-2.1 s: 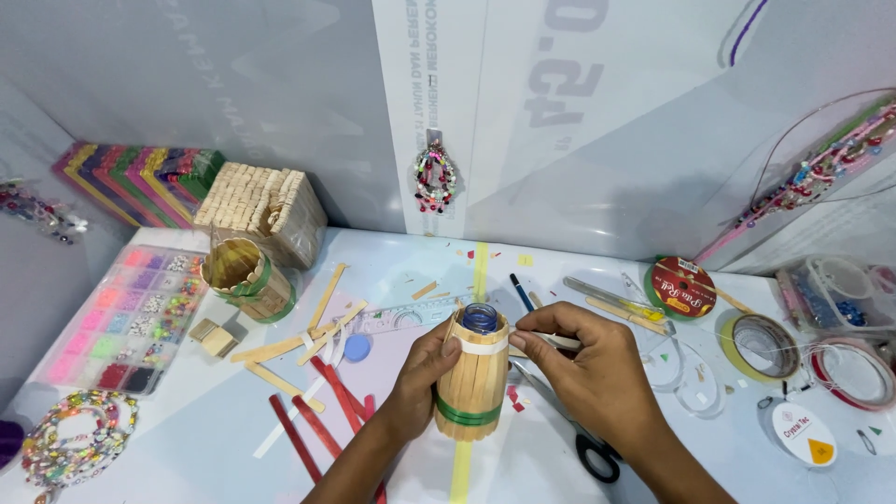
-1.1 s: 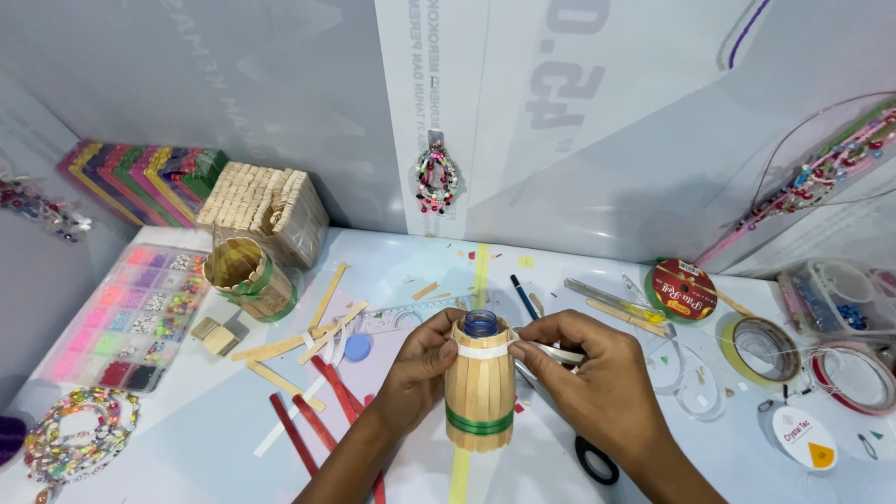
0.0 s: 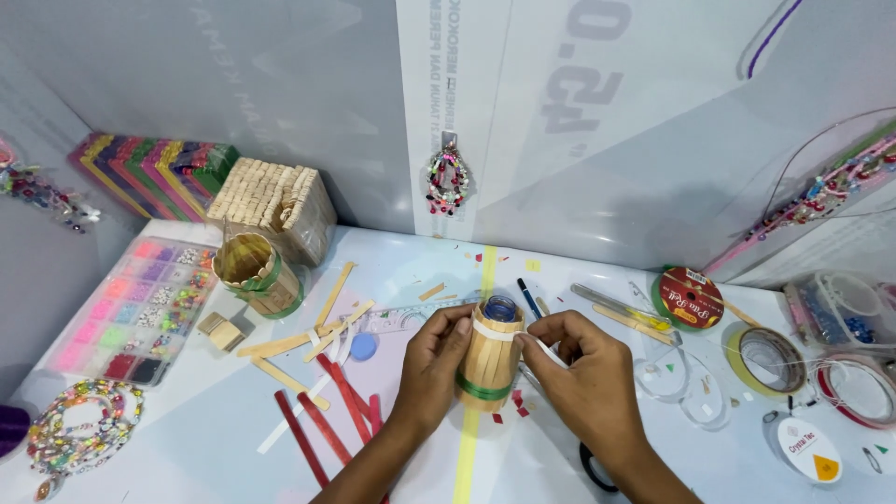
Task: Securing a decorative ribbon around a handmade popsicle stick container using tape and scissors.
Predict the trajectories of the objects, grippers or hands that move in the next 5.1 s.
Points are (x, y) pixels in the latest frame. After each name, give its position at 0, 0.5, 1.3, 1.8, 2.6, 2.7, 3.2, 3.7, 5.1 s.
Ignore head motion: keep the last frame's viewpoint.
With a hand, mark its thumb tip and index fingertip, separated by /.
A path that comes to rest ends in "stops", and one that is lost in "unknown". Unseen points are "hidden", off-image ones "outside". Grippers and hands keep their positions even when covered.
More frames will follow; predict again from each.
popsicle stick container with blue bottle neck: (491, 354) (486, 342) (470, 336) (475, 342) (474, 350) (474, 349) (470, 348) (478, 355) (481, 367)
white double-sided tape roll: (552, 357) (546, 356) (565, 346) (566, 341) stops
left hand: (468, 324)/(482, 310) (512, 368)/(450, 282) (499, 364)/(455, 309) (501, 367)/(457, 313) (486, 364)/(458, 307) (484, 365)/(458, 304) (482, 363)/(453, 306) (481, 374)/(463, 307) (476, 385)/(478, 317)
right hand: (524, 341)/(530, 342) (521, 341)/(526, 341) (525, 339)/(528, 332) (529, 334)/(531, 331) (530, 328)/(539, 322) (529, 327)/(539, 322) (539, 326)/(534, 315) (531, 323)/(532, 310) (523, 330)/(524, 316)

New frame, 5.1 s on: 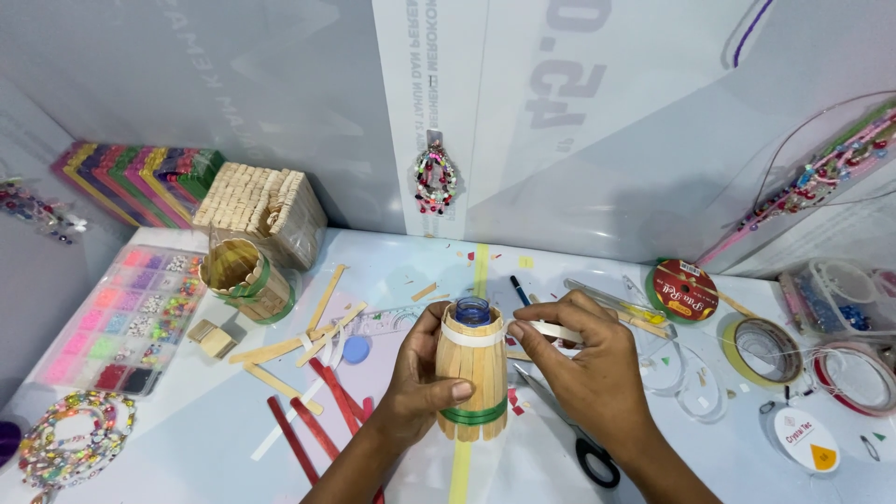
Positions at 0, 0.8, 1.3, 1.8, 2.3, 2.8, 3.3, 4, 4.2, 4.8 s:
popsicle stick container with blue bottle neck: (472, 367) (474, 370) (482, 366) (489, 341) (468, 344) (460, 359) (462, 371) (466, 380) (466, 381) (476, 378)
white double-sided tape roll: (560, 333) (558, 334) (562, 340) (553, 341) (534, 353) (546, 356) (531, 326) (526, 331) (525, 333) (541, 350)
left hand: (466, 385)/(468, 316) (468, 389)/(478, 319) (471, 385)/(475, 318) (477, 361)/(478, 292) (497, 362)/(473, 295) (472, 364)/(471, 292) (461, 379)/(483, 303) (460, 385)/(490, 309) (462, 387)/(493, 314) (467, 365)/(481, 292)
right hand: (514, 328)/(515, 314) (514, 329)/(513, 316) (519, 330)/(518, 318) (522, 325)/(525, 316) (501, 343)/(506, 330) (508, 353)/(505, 341) (513, 342)/(512, 331) (509, 344)/(507, 334) (507, 344)/(507, 335) (515, 342)/(515, 335)

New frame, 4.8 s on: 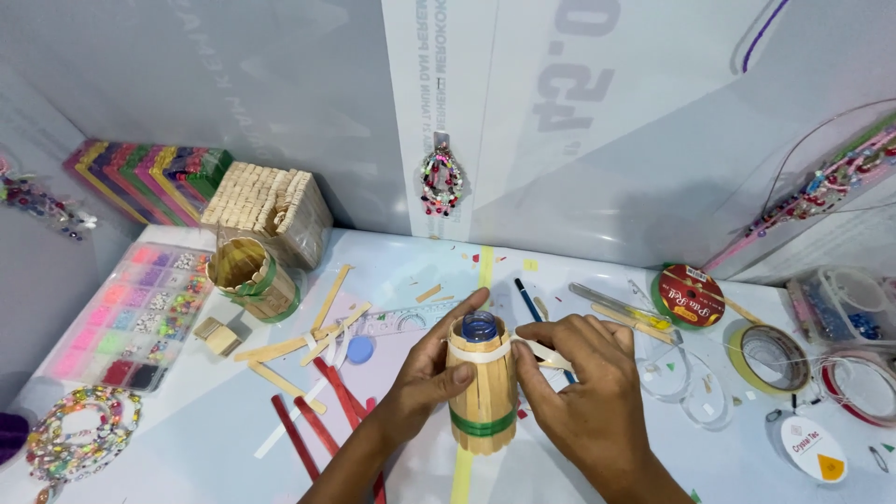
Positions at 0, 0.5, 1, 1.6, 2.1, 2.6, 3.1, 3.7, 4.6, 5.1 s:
popsicle stick container with blue bottle neck: (480, 381) (482, 373) (458, 346) (449, 340) (429, 332) (412, 332) (412, 330) (425, 337) (455, 355) (460, 358)
white double-sided tape roll: (546, 354) (546, 359) (536, 370) (539, 385) (510, 434) (491, 443) (499, 424) (527, 386) (540, 368) (540, 366)
left hand: (471, 368)/(486, 295) (497, 384)/(487, 296) (490, 372)/(469, 295) (482, 367)/(454, 296) (466, 337)/(419, 289) (448, 328)/(402, 293) (447, 327)/(402, 295) (465, 340)/(420, 299) (495, 373)/(469, 323) (498, 382)/(476, 327)
right hand: (519, 346)/(520, 338) (519, 344)/(518, 338) (507, 355)/(504, 352) (496, 378)/(504, 378) (468, 420)/(479, 420) (453, 429)/(467, 437) (474, 403)/(482, 414) (492, 376)/(504, 387) (502, 357)/(510, 361) (502, 356)/(508, 359)

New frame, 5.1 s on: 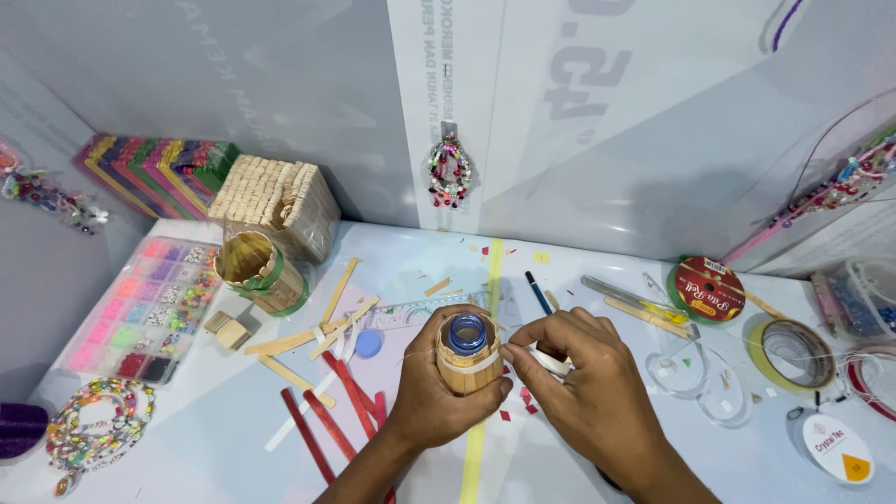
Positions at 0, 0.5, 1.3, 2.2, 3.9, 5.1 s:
popsicle stick container with blue bottle neck: (469, 354) (468, 372) (450, 364) (447, 385) (452, 384) (463, 393)
white double-sided tape roll: (552, 363) (542, 375) (511, 367) (519, 355) (532, 353) (547, 361)
black-handled scissors: (610, 479) (610, 479) (610, 479) (610, 479) hidden (530, 413)
left hand: (508, 379)/(485, 323) (501, 371)/(486, 332) (480, 364)/(473, 332) (476, 363)/(485, 341) (477, 357)/(490, 332) (488, 364)/(503, 341)
right hand: (512, 352)/(518, 355) (507, 359)/(504, 357) (508, 393)/(510, 350) (530, 369)/(538, 322) unknown

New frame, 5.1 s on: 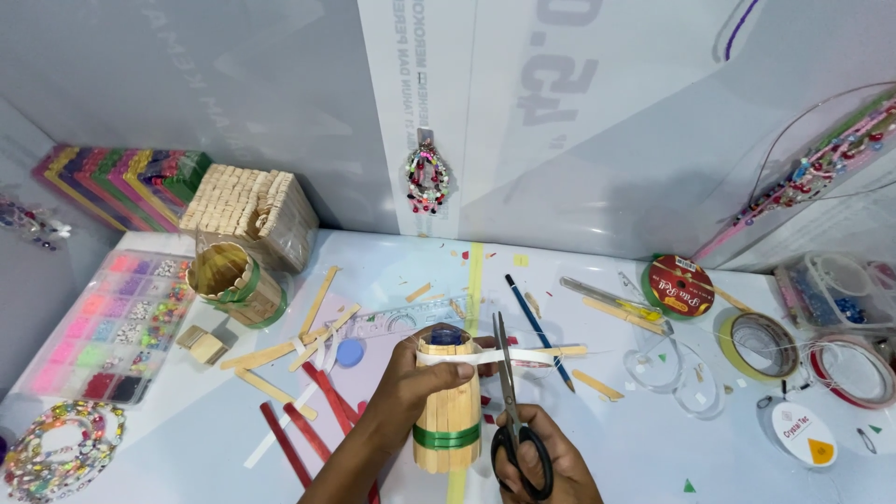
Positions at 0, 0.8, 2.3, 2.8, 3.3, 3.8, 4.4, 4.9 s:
white double-sided tape roll: (526, 360) (489, 362) (532, 424) (524, 443) stops
black-handled scissors: (512, 413) (605, 426) (670, 478) stops
left hand: (470, 367)/(485, 343) (460, 365)/(482, 336) (487, 423)/(493, 377) (489, 399)/(482, 353) (496, 415)/(484, 357) (495, 412)/(481, 359) (497, 417)/(481, 356) (494, 432)/(482, 362)
right hand: (518, 432)/(495, 422) (604, 479)/(611, 424) (515, 414)/(506, 387) (509, 421)/(514, 401) (528, 394)/(505, 347) (512, 400)/(494, 362) (511, 409)/(515, 404) (508, 413)/(511, 409)

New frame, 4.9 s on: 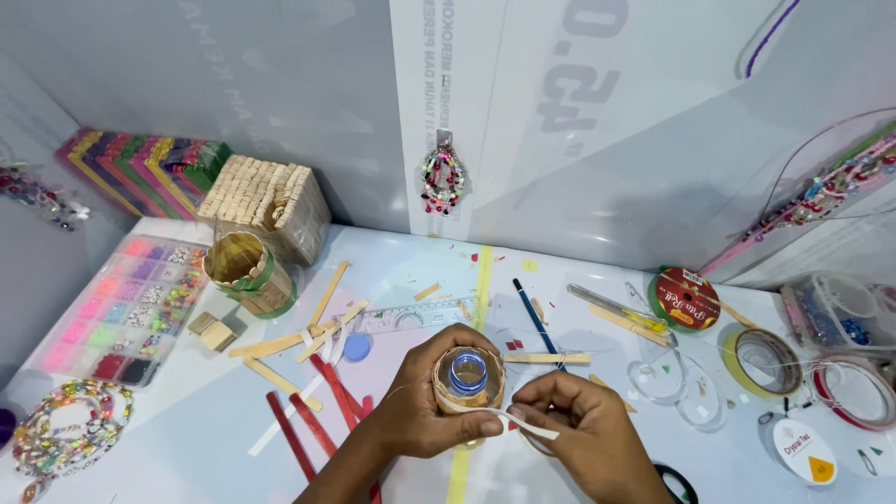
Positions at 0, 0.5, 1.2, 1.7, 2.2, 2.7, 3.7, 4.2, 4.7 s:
popsicle stick container with blue bottle neck: (468, 386) (467, 398) (464, 393) (462, 373) (481, 381) (500, 405) (482, 416) (479, 416) (450, 380)
left hand: (501, 428)/(491, 360) (494, 439)/(496, 369) (503, 430)/(489, 363) (501, 388)/(475, 340) (485, 471)/(498, 331) (429, 466)/(489, 329) (464, 494)/(527, 367) (494, 493)/(517, 403) (491, 400)/(478, 362)
right hand: (512, 413)/(515, 409) (500, 404)/(523, 390) (494, 394)/(508, 384) (465, 428)/(479, 329) (452, 433)/(464, 347) (476, 463)/(465, 398) (463, 465)/(450, 400) (458, 467)/(436, 408) (480, 420)/(495, 362)

